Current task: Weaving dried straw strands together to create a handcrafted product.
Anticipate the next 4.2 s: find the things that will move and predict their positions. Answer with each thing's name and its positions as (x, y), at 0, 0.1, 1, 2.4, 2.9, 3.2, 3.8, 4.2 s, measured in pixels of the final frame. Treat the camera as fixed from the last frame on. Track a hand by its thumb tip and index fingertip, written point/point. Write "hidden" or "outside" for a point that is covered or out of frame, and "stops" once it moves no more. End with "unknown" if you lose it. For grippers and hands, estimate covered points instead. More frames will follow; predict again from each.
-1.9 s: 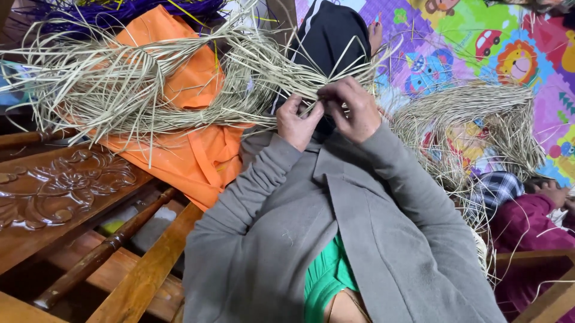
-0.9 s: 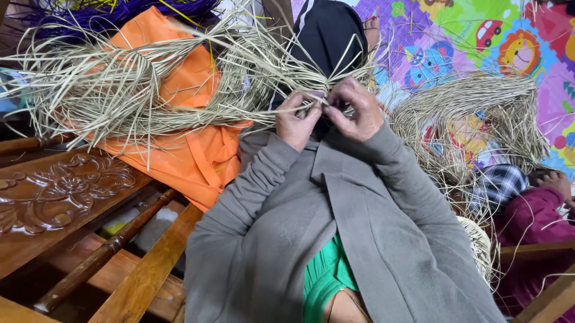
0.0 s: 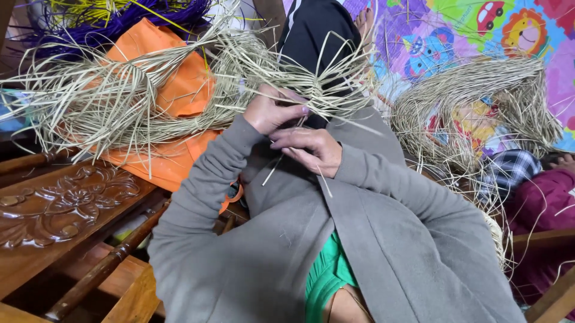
right hand: (285, 148)/(274, 148) (284, 150)/(273, 149) (299, 108)/(296, 102) (308, 138)/(313, 140) (317, 119)/(318, 116) (317, 117)/(316, 112) (322, 101)/(319, 99) (303, 101)/(305, 97)

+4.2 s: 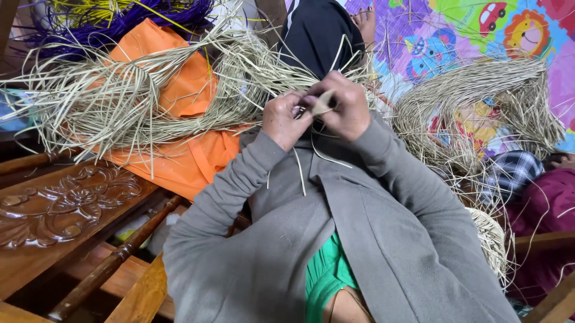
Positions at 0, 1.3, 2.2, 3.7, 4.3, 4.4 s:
partly woven straw bundle: (313, 92) (323, 94) (329, 92) (313, 94) stops
left hand: (310, 109)/(307, 106) (307, 102)/(307, 104) (318, 107)/(320, 106) (305, 102)/(303, 101) stops
right hand: (306, 98)/(308, 94) (328, 107)/(334, 109) (327, 104)/(326, 102) (318, 111)/(321, 104) (326, 107)/(325, 102) (325, 106)/(321, 103)

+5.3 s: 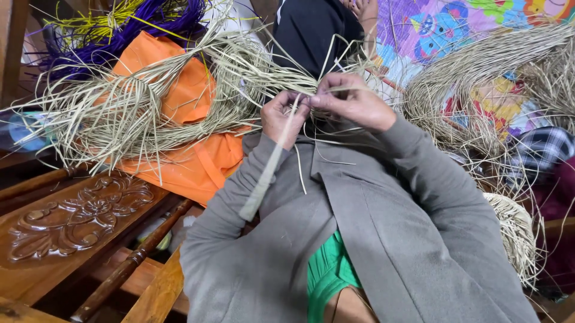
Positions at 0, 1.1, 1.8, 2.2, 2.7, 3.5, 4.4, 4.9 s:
left hand: (305, 101)/(303, 100) (302, 112)/(302, 110) (306, 106)/(308, 106) (313, 111)/(313, 108) (310, 107)/(310, 107) (311, 111)/(311, 108) (309, 112)/(307, 108) (304, 108)/(303, 107)
right hand: (315, 102)/(321, 102) (294, 135)/(290, 128) (317, 117)/(327, 106) (320, 116)/(327, 114) (364, 104)/(361, 106) (312, 105)/(311, 100) (307, 99)/(306, 88) (312, 100)/(308, 90)

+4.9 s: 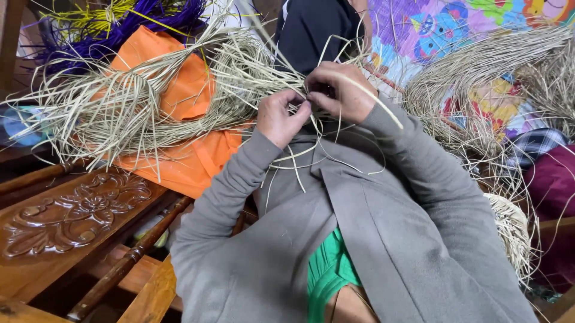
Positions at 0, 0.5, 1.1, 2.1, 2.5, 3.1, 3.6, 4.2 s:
partly woven straw bundle: (308, 92) (309, 95) (308, 94) (315, 99) (318, 101) (313, 99) (309, 98) (314, 96)
right hand: (314, 97)/(310, 88) (318, 103)/(315, 103) (313, 120)/(314, 114) (273, 177)/(287, 158) (264, 180)/(274, 178) (331, 186)/(297, 148) (311, 116)/(322, 114) (331, 94)/(332, 98)

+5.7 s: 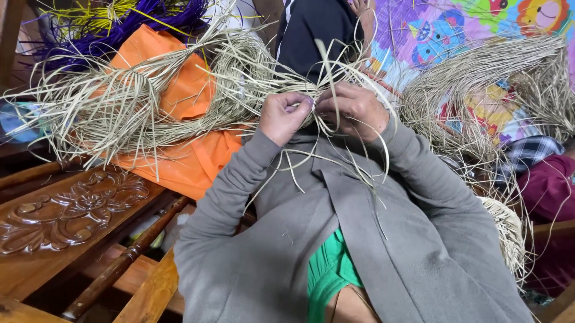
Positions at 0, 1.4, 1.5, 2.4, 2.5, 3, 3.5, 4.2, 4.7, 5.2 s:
partly woven straw bundle: (314, 95) (317, 97) (315, 95) (309, 95) (308, 96) (306, 95) (313, 97) (302, 99) (308, 100) (310, 100)
left hand: (307, 104)/(312, 103) (313, 107)/(314, 110) (315, 110)/(313, 111) (313, 104)/(308, 99) (312, 103)/(307, 97) (307, 103)/(309, 100) (309, 98)/(312, 95) (290, 101)/(292, 100) (304, 105)/(304, 107) (301, 105)/(302, 106)
right hand: (318, 110)/(319, 108) (324, 97)/(321, 98) (317, 92)/(316, 91) (319, 105)/(317, 97) (318, 104)/(316, 96) (313, 100)/(313, 93) (321, 134)/(338, 126) (294, 131)/(297, 107) (305, 119)/(313, 100) (486, 31)/(447, 14)

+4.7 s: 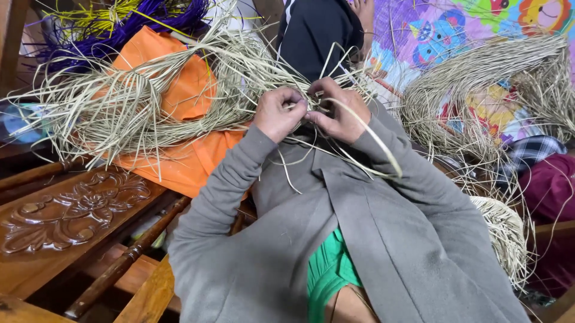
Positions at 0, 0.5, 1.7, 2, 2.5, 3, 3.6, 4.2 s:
right hand: (305, 117)/(312, 98) (483, 28)/(444, 10) (314, 116)/(316, 110) (307, 98)/(308, 95) (318, 120)/(317, 119) (306, 99)/(309, 94) (315, 114)/(315, 112) (314, 118)/(317, 114)

